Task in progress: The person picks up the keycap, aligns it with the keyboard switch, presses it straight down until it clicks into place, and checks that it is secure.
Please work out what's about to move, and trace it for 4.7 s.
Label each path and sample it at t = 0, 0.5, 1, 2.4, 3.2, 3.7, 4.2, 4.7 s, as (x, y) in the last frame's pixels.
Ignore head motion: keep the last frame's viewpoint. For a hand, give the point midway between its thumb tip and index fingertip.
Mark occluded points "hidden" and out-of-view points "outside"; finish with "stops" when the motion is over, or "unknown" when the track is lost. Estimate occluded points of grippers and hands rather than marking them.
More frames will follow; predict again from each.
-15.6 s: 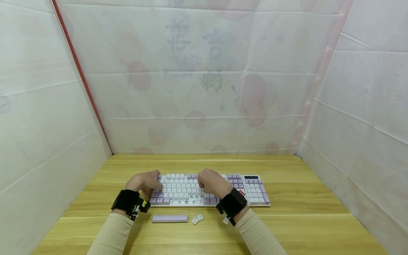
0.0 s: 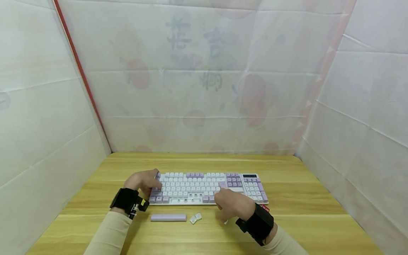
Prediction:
small white keycap: (226, 222) (222, 221) (222, 219) (215, 209) (211, 205) (209, 203) (207, 201) (206, 199)
right hand: (226, 219) (229, 222) (229, 221) (220, 210) (214, 207) (210, 206) (209, 205) (209, 203)

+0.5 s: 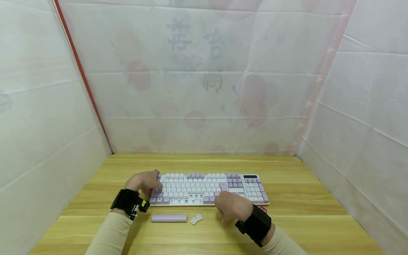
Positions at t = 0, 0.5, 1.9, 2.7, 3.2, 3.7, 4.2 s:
small white keycap: (223, 222) (223, 219) (215, 210) (212, 206) (210, 204) (208, 202) (207, 200)
right hand: (230, 223) (230, 221) (220, 211) (214, 208) (211, 207) (210, 205) (209, 203)

